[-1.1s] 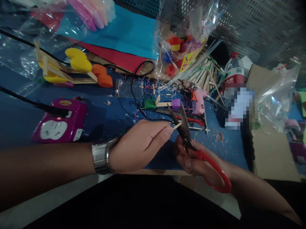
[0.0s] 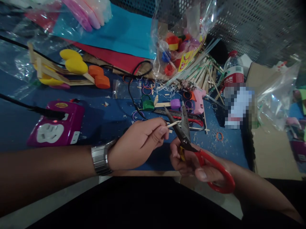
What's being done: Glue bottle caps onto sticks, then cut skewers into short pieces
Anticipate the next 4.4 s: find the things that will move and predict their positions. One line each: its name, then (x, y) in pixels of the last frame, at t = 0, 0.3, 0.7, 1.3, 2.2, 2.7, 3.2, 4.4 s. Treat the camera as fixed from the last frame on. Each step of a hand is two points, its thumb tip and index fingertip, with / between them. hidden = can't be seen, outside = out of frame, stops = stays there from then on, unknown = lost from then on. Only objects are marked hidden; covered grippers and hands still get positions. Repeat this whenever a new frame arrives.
scissors with red and yellow handles: (187, 143) (184, 145) (186, 142) (204, 139) (184, 142) (184, 143) (184, 143) (186, 146)
thin wooden skewer: (173, 125) (171, 128) (172, 126) (166, 122) (168, 132) (169, 132) hidden hidden
left hand: (169, 126)/(164, 142) (169, 129)/(166, 142) (169, 129)/(165, 141) (167, 125)/(168, 134) (168, 132)/(173, 141) (167, 132)/(172, 143) (169, 134)/(174, 142) (173, 141)/(175, 153)
right hand: (208, 193)/(176, 157) (207, 195)/(173, 161) (201, 167)/(177, 158) (185, 155)/(183, 129) (174, 157)/(172, 137) (174, 158)/(170, 137) (183, 148)/(173, 137) (187, 149)/(183, 145)

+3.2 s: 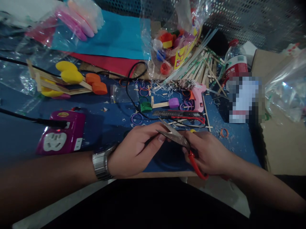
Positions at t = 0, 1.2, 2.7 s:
left hand: (166, 136)/(172, 143) (171, 143)/(174, 154) (174, 146)/(180, 157)
right hand: (185, 148)/(174, 137) (189, 149)/(185, 145) (183, 153)/(175, 140)

